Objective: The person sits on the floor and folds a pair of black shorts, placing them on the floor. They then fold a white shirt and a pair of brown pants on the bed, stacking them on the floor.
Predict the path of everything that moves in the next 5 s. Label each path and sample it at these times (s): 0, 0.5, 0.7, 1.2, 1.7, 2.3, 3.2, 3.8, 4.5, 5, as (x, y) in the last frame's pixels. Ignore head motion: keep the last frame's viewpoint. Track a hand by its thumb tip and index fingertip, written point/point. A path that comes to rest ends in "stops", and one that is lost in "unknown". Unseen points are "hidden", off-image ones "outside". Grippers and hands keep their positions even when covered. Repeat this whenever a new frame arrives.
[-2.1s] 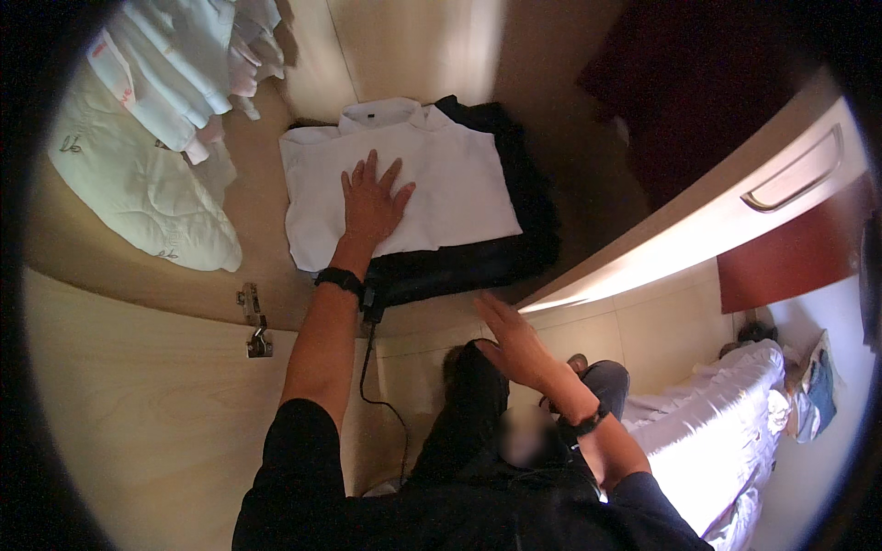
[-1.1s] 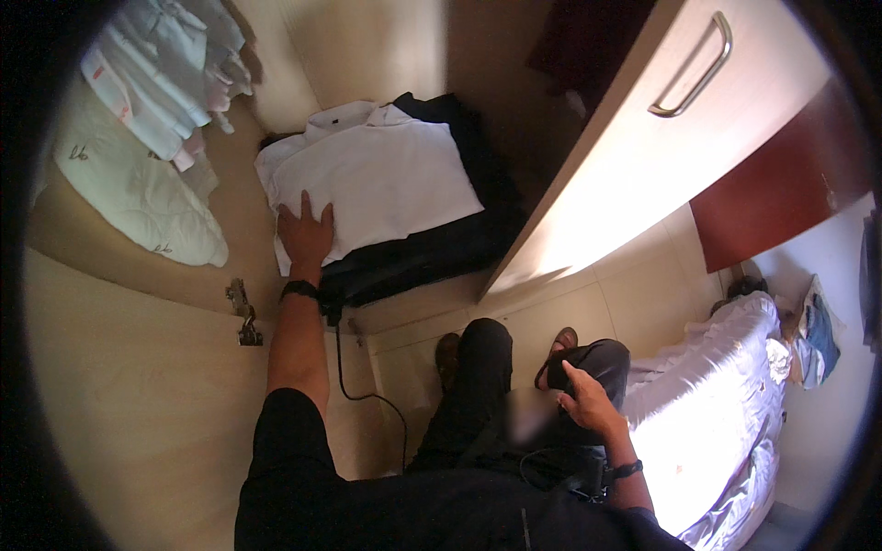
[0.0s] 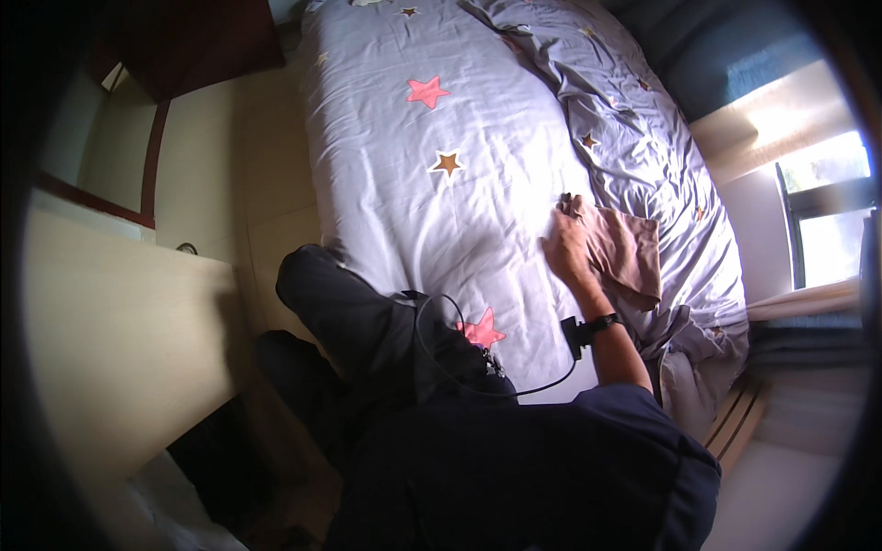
brown pants: (617, 251) (602, 243) (602, 242) (559, 98) (231, 43) (426, 187) (427, 192) (424, 195) (427, 199) (428, 191)
left hand: (253, 476)/(243, 478) (249, 427)/(243, 433) (254, 410)/(249, 412) (267, 393)/(264, 390) (277, 413)/(273, 410) (249, 362)/(242, 358) (350, 222)/(350, 227) (394, 217)/(393, 220) (393, 242)/(391, 248) (394, 236)/(396, 239)
right hand: (534, 239)/(548, 206) (560, 225)/(568, 224) (573, 212)/(576, 218) (670, 36)/(648, 29) unknown

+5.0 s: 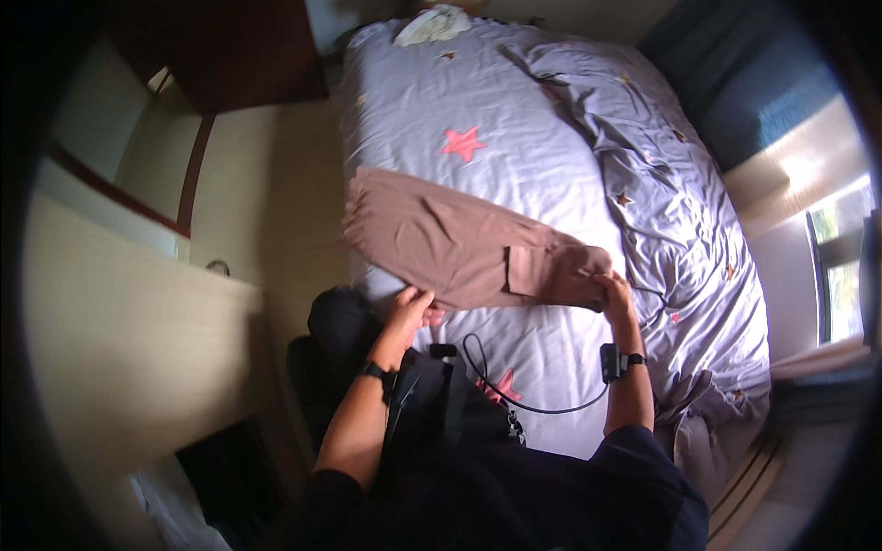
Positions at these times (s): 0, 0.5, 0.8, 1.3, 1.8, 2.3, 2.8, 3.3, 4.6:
brown pants: (471, 248) (471, 234) (397, 225) (405, 225) (384, 219) (349, 396) (312, 479) (283, 524) (117, 516)
left hand: (433, 290)/(434, 293) (439, 293)/(443, 296) (427, 292)/(428, 292) (425, 279)/(428, 294) (381, 278)/(371, 278) (267, 406)/(222, 376) (283, 515)/(256, 510) (266, 530)/(242, 519) unknown
right hand: (599, 277)/(598, 272) (558, 153)/(554, 139) (375, 164)/(383, 156) (458, 228)/(462, 233) (393, 226)/(391, 206) (295, 411)/(270, 394) (301, 478)/(282, 471) (261, 535)/(236, 541) (407, 330)/(405, 317)

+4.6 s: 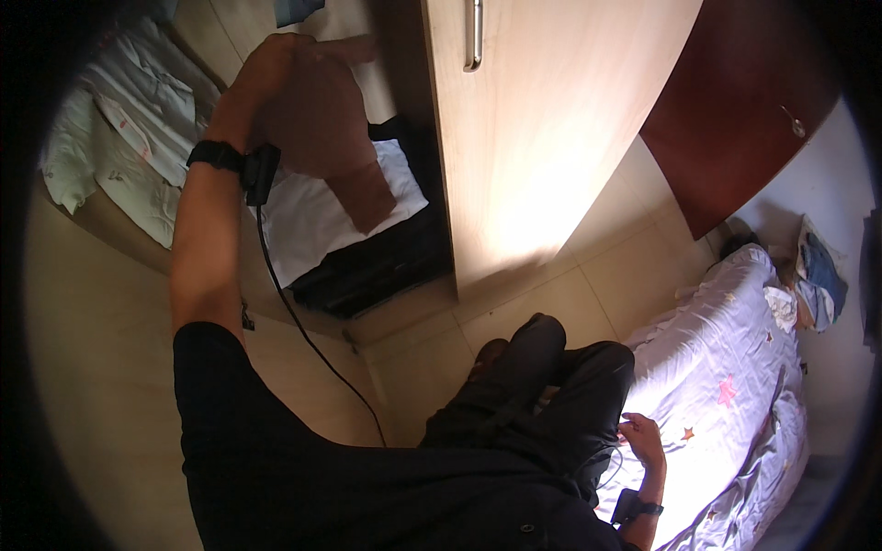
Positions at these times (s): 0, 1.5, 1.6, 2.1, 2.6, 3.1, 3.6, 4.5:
brown pants: (328, 131) (512, 239) (536, 252) (566, 332) (590, 328) (421, 309) (321, 95) (398, 165)
left hand: (314, 51)/(311, 45) (614, 131)/(593, 113) (616, 163)/(597, 146) (606, 326)/(583, 307) (535, 326)/(549, 290) (396, 262)/(387, 236) (324, 64)/(323, 58) (409, 199)/(399, 178)
right hand: (622, 427)/(623, 419) (524, 414)/(511, 411) (541, 400)/(526, 392) (591, 324)/(554, 314) (609, 306)/(554, 287) (541, 343)/(496, 342) (600, 376)/(582, 374) (590, 396)/(576, 395)

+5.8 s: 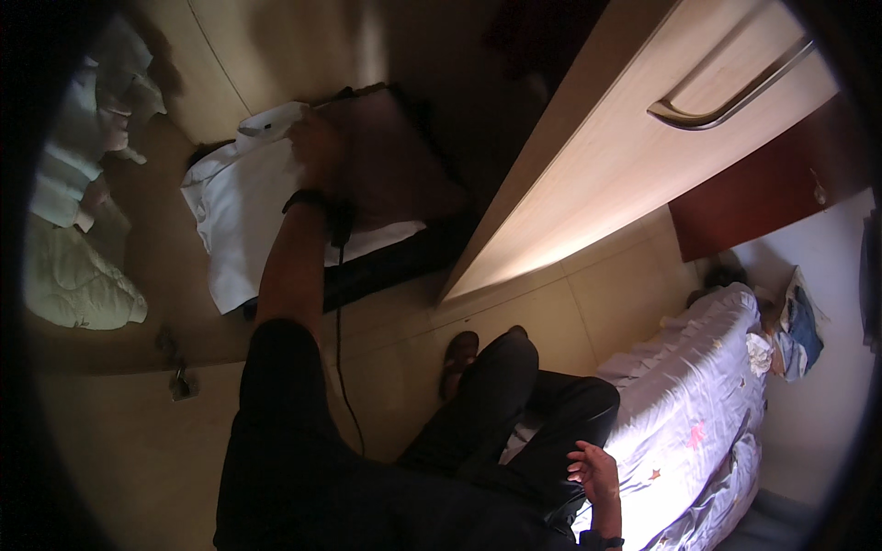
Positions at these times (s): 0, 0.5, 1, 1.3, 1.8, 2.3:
left hand: (338, 119)/(325, 101) (377, 150)/(368, 123) (365, 163)/(378, 137) (326, 174)/(322, 143) (256, 216)/(269, 194) (252, 210)/(267, 191)

